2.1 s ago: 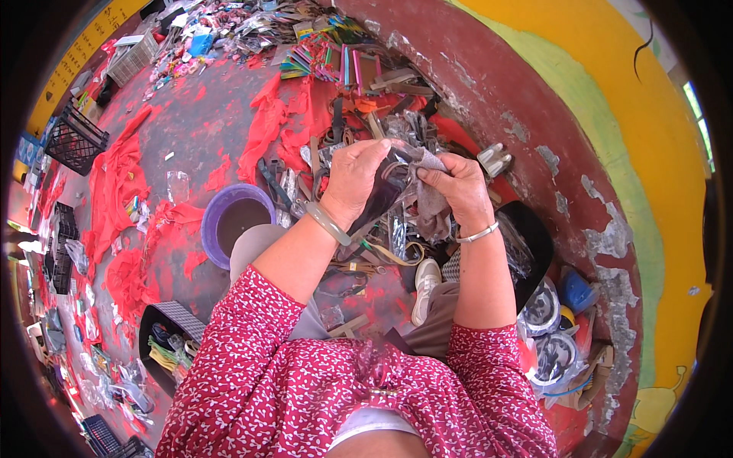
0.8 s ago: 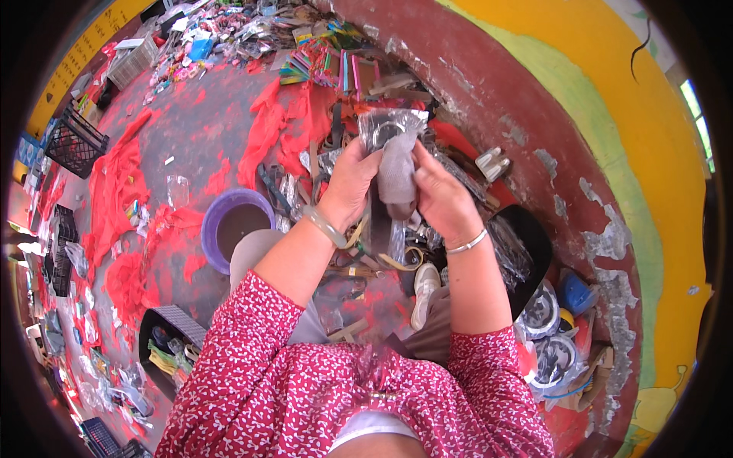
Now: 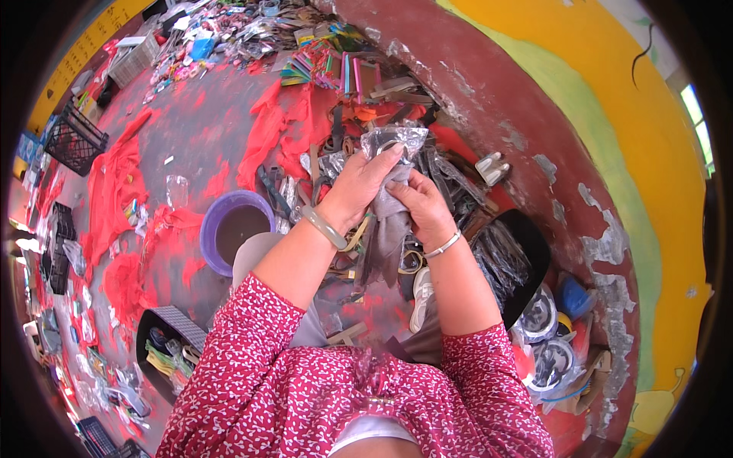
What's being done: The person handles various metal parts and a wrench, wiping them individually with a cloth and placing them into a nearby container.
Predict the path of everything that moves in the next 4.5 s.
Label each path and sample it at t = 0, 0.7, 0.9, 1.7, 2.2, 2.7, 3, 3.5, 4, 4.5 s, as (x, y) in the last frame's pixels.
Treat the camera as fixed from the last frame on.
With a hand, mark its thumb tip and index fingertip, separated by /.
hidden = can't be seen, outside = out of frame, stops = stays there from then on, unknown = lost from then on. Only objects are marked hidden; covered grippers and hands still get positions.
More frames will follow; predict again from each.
gray cloth: (391, 212) (379, 258) (384, 268) (370, 194) (399, 151) (415, 178) (409, 184) (415, 184) stops
black belt in clear plastic sleeve: (384, 189) (335, 176) (325, 183) (383, 146) (407, 160) (516, 232) (501, 246) (504, 254) hidden hidden
left hand: (397, 150)/(407, 151) (311, 105)/(326, 101) (280, 103)/(294, 99) (371, 146)/(376, 128) (395, 157)/(403, 148) (402, 152)/(409, 158) (399, 156)/(403, 163) (407, 173)/(405, 176) (412, 182)/(414, 151) (383, 189)/(390, 158)
right hand: (389, 184)/(383, 174) (367, 248)/(356, 239) (378, 268)/(366, 259) (410, 141)/(388, 142) (400, 190)/(418, 171) (523, 240)/(527, 231) (508, 251)/(510, 239) (487, 259)/(494, 244) (481, 203)/(480, 187) (455, 185)/(458, 165)

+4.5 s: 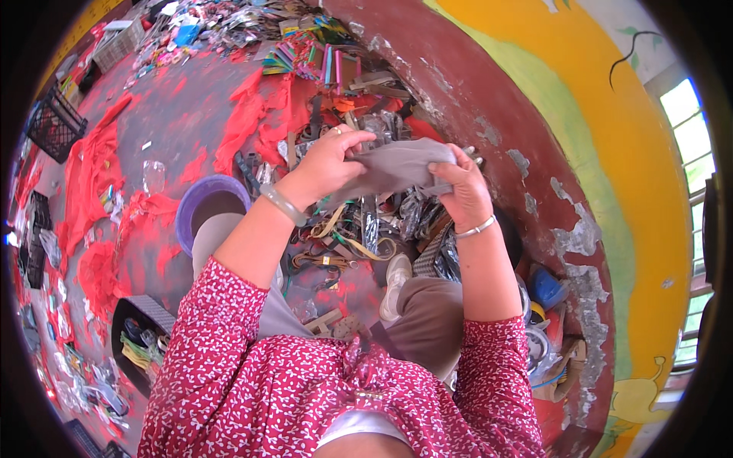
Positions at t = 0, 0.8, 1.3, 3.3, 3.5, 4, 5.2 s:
gray cloth: (397, 166) (370, 250) (407, 200) (426, 199) (419, 211) (386, 194) (467, 175)
brown belt in clear plastic sleeve: (339, 166) (339, 166) (339, 166) (340, 192) (328, 187) (383, 146) (402, 207)
left hand: (364, 167)/(371, 138) (356, 264)/(363, 247) (382, 238)/(381, 229) (338, 192)/(335, 198) (329, 172)/(333, 180) (369, 181)/(368, 169) (373, 233)/(371, 216)
right hand: (434, 163)/(436, 145) (387, 245)/(377, 231) (432, 200)/(430, 192) (404, 213)/(409, 184) (401, 226)/(402, 190) (388, 145)/(367, 151) (481, 139)/(472, 155)

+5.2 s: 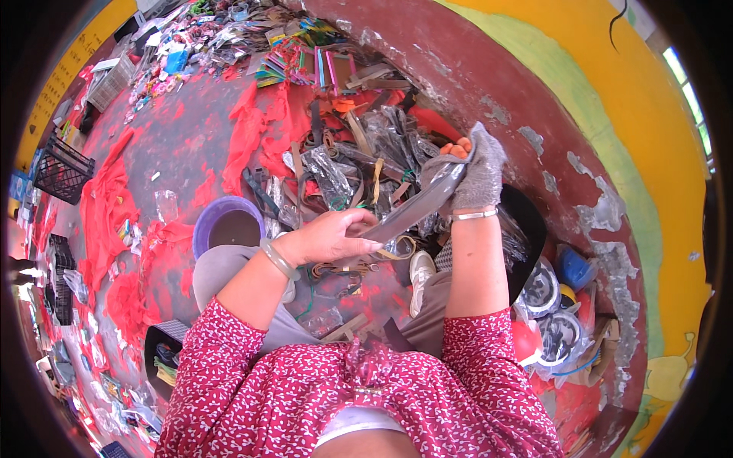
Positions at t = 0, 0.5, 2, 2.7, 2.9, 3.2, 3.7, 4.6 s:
gray cloth: (473, 169) (426, 189) (439, 178) (395, 188) (401, 191) (385, 195) (363, 215) (381, 227)
brown belt in clear plastic sleeve: (415, 206) (363, 202) (376, 208) (378, 186) (385, 181) (364, 187) (324, 178) (311, 167)
left hand: (377, 247)/(376, 226) (379, 191)/(383, 185) (378, 187)/(392, 213) (369, 192)/(380, 192) (372, 184)/(371, 191) (349, 142)/(365, 149) (291, 119)/(315, 125) (266, 120)/(296, 126)
right hand: (483, 128)/(476, 147) (404, 189)/(413, 177) (450, 122)/(425, 142) (361, 179)/(361, 172) (373, 171)/(370, 167) (356, 186)/(352, 170) (339, 208)/(334, 194) (359, 231)/(357, 212)

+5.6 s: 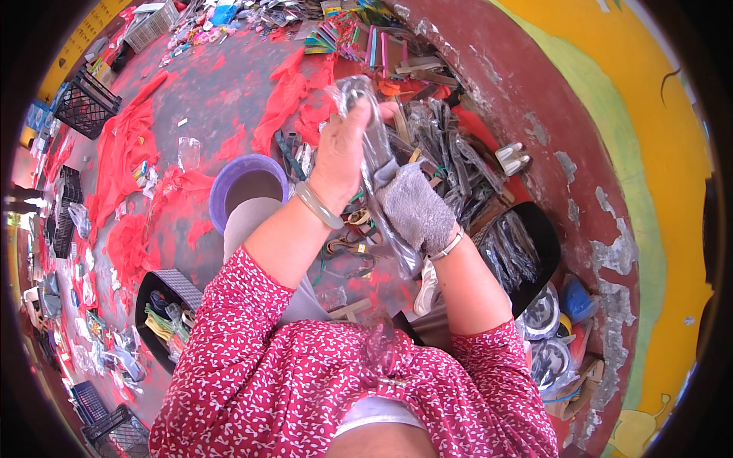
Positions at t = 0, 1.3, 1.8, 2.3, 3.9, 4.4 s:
gray cloth: (413, 206) (413, 204) (438, 210) (448, 189) (497, 193) (472, 178)
brown belt in clear plastic sleeve: (378, 172) (353, 129) (339, 117) (412, 182) (408, 198) (411, 201)
left hand: (359, 99)/(389, 111) (339, 105)/(357, 108) (322, 88)/(338, 92) (426, 184)/(431, 180) (400, 211)/(395, 212) (424, 206)/(422, 210)
right hand: (386, 207)/(385, 191) (384, 187)/(389, 181) (419, 195)/(424, 185) (409, 165)/(412, 157) (518, 153)/(510, 161) (454, 157)/(466, 146)

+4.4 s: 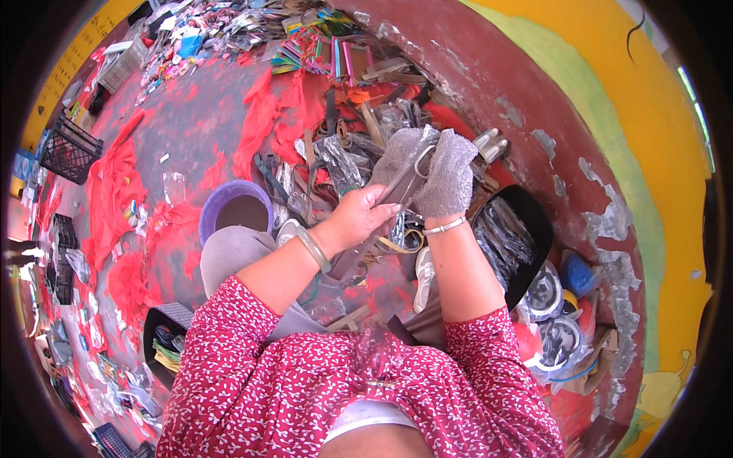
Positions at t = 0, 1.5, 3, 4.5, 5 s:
gray cloth: (441, 172) (443, 176) (441, 171) (438, 173) (390, 189)
brown belt in clear plastic sleeve: (384, 204) (377, 208) (376, 196) (406, 177) (363, 166)
left hand: (397, 207)/(396, 211) (385, 217)/(378, 221) (378, 178)/(392, 198) (394, 198)/(396, 195) (353, 125)/(372, 132)
right hand: (420, 153)/(430, 141) (443, 133)/(433, 142) (455, 124)/(421, 125) (440, 132)/(439, 138) (354, 165)/(353, 163)

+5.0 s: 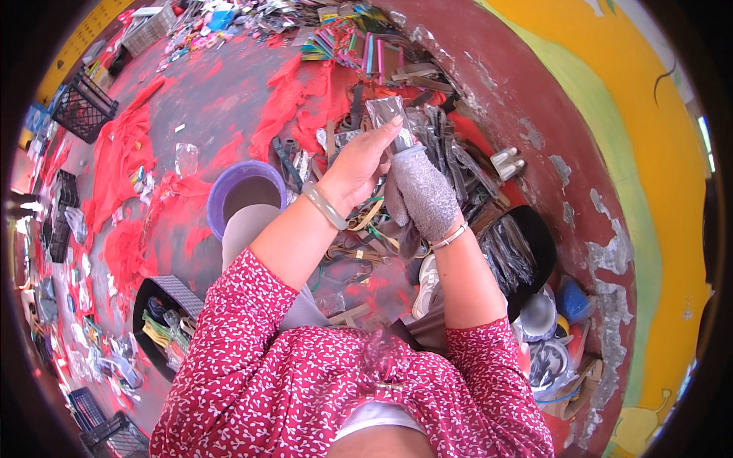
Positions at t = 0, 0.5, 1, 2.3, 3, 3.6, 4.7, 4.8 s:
gray cloth: (421, 192) (419, 193) (405, 216) (447, 199) (437, 188) (508, 183) (499, 170) (507, 171)
brown belt in clear plastic sleeve: (399, 166) (399, 168) (362, 141) (352, 130) (415, 184) (415, 196) (427, 206) (428, 204)
left hand: (397, 124)/(411, 134) (401, 132)/(416, 140) (335, 89)/(352, 93) (362, 120)/(364, 112) (427, 189)/(435, 174) (421, 202)/(424, 201) (433, 201)/(435, 202) (429, 199)/(431, 201)
right hand: (390, 164)/(388, 162) (390, 165)/(385, 163) (373, 214)/(379, 217) (414, 176)/(406, 166) (449, 164)/(439, 154) (543, 154)/(508, 144) (509, 140)/(498, 139) (519, 139)/(507, 143)

